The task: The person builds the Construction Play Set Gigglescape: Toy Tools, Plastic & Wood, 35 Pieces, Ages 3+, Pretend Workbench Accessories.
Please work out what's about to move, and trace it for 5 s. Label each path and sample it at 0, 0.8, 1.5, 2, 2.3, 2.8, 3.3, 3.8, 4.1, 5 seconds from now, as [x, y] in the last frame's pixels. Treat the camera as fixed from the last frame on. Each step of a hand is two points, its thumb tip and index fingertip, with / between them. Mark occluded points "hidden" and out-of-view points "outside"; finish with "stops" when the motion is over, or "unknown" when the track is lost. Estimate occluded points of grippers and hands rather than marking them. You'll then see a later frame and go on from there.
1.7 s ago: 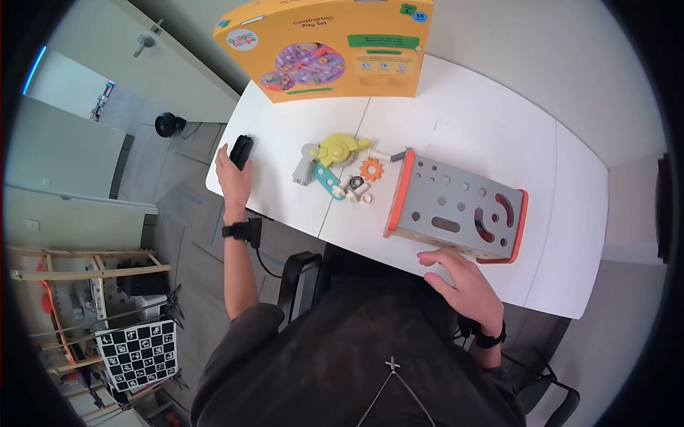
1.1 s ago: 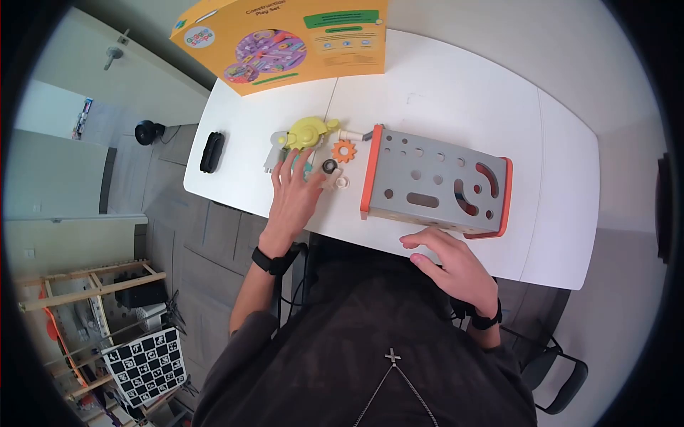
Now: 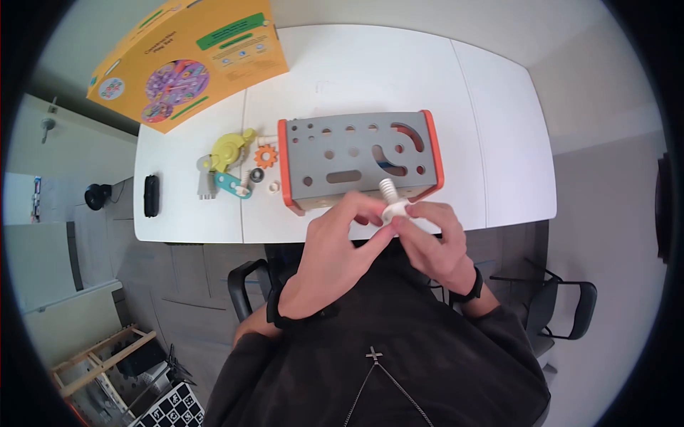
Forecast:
white toy bolt with wide round head: [392, 202] [426, 167] [431, 162] [429, 162] stops
left hand: [392, 227]/[383, 210] [397, 179]/[399, 170] [425, 176]/[417, 160] [428, 177]/[417, 159] [422, 172]/[416, 160] [422, 176]/[416, 161] [422, 172]/[419, 160] [421, 171]/[419, 161] [420, 173]/[414, 166] [420, 172]/[414, 165]
right hand: [395, 228]/[391, 217] [457, 176]/[437, 163] [432, 178]/[435, 157] [430, 175]/[436, 153] [430, 176]/[437, 157] [430, 176]/[440, 159] [437, 173]/[444, 161] [434, 171]/[441, 159] [422, 178]/[431, 159] [422, 181]/[433, 165]

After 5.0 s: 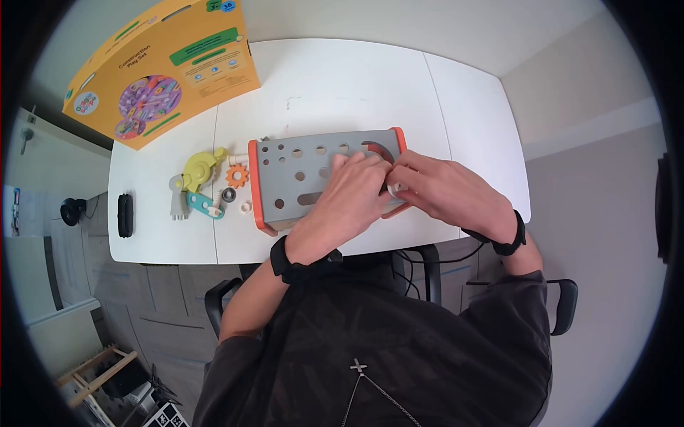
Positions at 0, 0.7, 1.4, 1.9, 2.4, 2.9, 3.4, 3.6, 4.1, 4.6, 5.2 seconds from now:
left hand: [391, 190]/[386, 184] [399, 199]/[391, 179] [398, 201]/[387, 179] [396, 202]/[389, 172] [392, 197]/[399, 161] [389, 195]/[396, 158] [382, 198]/[390, 161] [379, 205]/[378, 166] [381, 201]/[377, 156] [289, 169]/[292, 146] [260, 149]/[250, 149]
right hand: [393, 200]/[405, 184] [397, 191]/[407, 177] [393, 192]/[412, 181] [405, 193]/[418, 181] [408, 195]/[418, 185] [402, 194]/[413, 181] [394, 194]/[416, 188] [388, 192]/[408, 178] [382, 180]/[402, 174] [387, 171]/[407, 175] [389, 169]/[408, 170]

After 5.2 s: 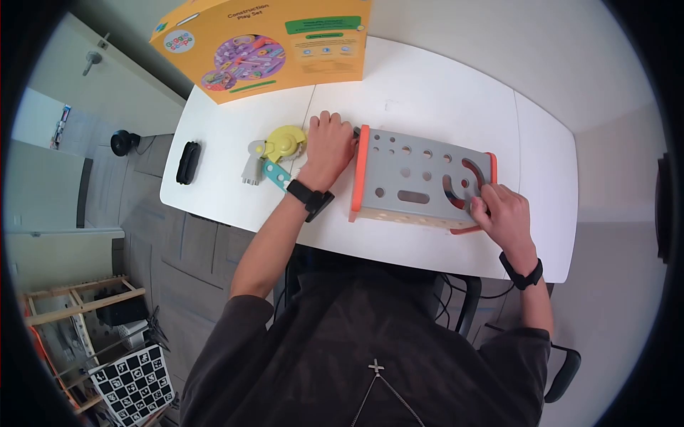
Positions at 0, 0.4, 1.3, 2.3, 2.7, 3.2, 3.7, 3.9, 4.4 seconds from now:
wooden toy toolbox with gray base and orange ends: [424, 177] [424, 177] [424, 177] [442, 179] [467, 210] [424, 217] [412, 235] [409, 235] [404, 242]
white toy bolt with wide round head: hidden [478, 207] [478, 207] [484, 235] [485, 245] [436, 265] [413, 272] [412, 273] [408, 278]
gray toy bolt: [356, 132] [329, 121] [441, 239] [452, 216] [503, 234] [445, 238] [424, 252] [422, 253] [417, 259]
left hand: [352, 141]/[342, 138] [331, 137]/[327, 131] [419, 257]/[431, 236] [411, 267]/[415, 261] [400, 240]/[406, 199] [382, 257]/[390, 211] [369, 267]/[375, 221] [373, 261]/[371, 221] [310, 192]/[308, 175]
right hand: [473, 199]/[489, 205] [490, 195]/[496, 204] [445, 255]/[448, 242] [453, 225]/[477, 205] [523, 241]/[484, 223] [468, 235]/[438, 241] [424, 264]/[430, 241] [424, 266]/[429, 242] [422, 274]/[425, 249]

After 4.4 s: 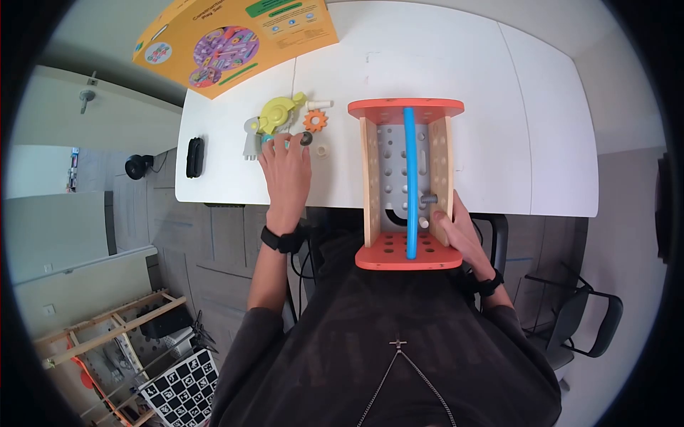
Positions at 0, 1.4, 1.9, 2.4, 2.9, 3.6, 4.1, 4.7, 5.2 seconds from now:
wooden toy toolbox with gray base and orange ends: [407, 179] [397, 175] stops
gray toy nut: [306, 138] [421, 196] [420, 196] [420, 196] [421, 196] [424, 196] stops
left hand: [306, 151]/[301, 136] [415, 205]/[412, 191] [416, 205]/[411, 191] [416, 204]/[409, 191] [417, 204]/[411, 190] [418, 201]/[413, 189] [421, 199]/[417, 189] stops

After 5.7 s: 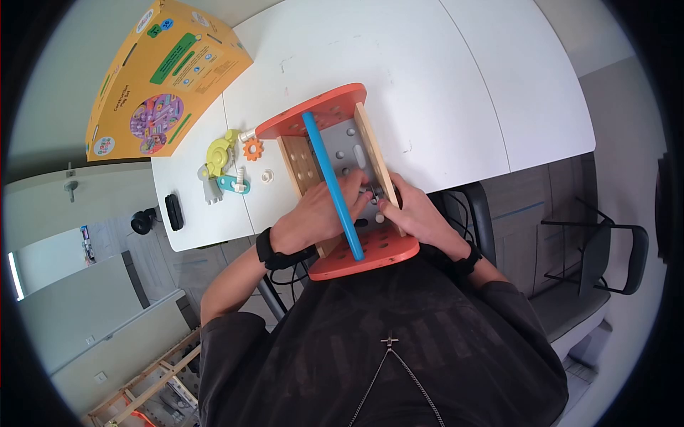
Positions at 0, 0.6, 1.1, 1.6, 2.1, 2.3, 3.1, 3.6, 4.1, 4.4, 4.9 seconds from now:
white toy bolt with wide round head: [379, 218] [379, 217] [380, 218] [380, 217] [380, 218] [380, 218] [380, 218] [379, 217] [379, 218] [377, 223] [366, 233]
left hand: [368, 198]/[359, 187] [370, 197]/[363, 182] [370, 191]/[362, 188] [373, 195]/[362, 183] [373, 199]/[365, 183] [375, 195]/[367, 182] [376, 193]/[372, 186] [378, 196]/[376, 187] [372, 198]/[371, 184] [328, 197]/[323, 184] [335, 208]/[346, 193]
right hand: [379, 204]/[382, 173] [380, 205]/[381, 173] [380, 205]/[381, 173] [380, 205]/[381, 173] [380, 205]/[381, 173] [381, 205]/[380, 172] [380, 204]/[382, 172] [380, 205]/[381, 173] [378, 202]/[382, 173] [384, 208]/[393, 175] [391, 217]/[398, 168]

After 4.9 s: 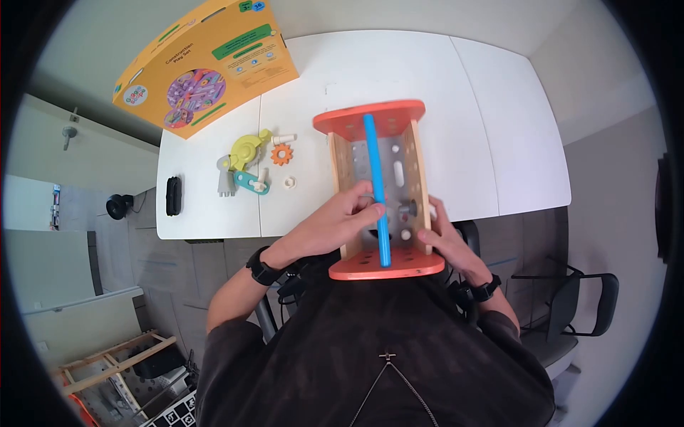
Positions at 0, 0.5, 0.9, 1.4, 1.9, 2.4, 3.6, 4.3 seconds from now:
wooden toy toolbox with gray base and orange ends: [379, 190] [371, 139] [383, 130] [371, 134] stops
white toy bolt with wide round head: [405, 234] [429, 174] [443, 131] [426, 137] stops
gray toy bolt: [405, 208] [414, 152] [414, 161] [408, 162] [402, 163] [396, 163] stops
orange toy gear: [282, 154] [282, 154] [282, 154] [286, 162] [290, 172] [296, 186] [356, 188] [358, 185]
long white toy bolt: [283, 139] [283, 139] [283, 139] [284, 145] [284, 152] [285, 163] [355, 198] [355, 177]
left hand: [382, 209]/[386, 202] [352, 209]/[364, 186] [278, 180]/[279, 172] [288, 159]/[286, 145] [295, 156]/[296, 142] [306, 192]/[297, 172] [356, 209]/[345, 177] [359, 194]/[346, 147]
right hand: [415, 230]/[418, 195] [425, 186]/[405, 148] [428, 172]/[402, 161] [413, 171]/[385, 167] [404, 178]/[389, 162] [338, 212]/[325, 183] [368, 193]/[354, 175] [364, 189]/[352, 178]

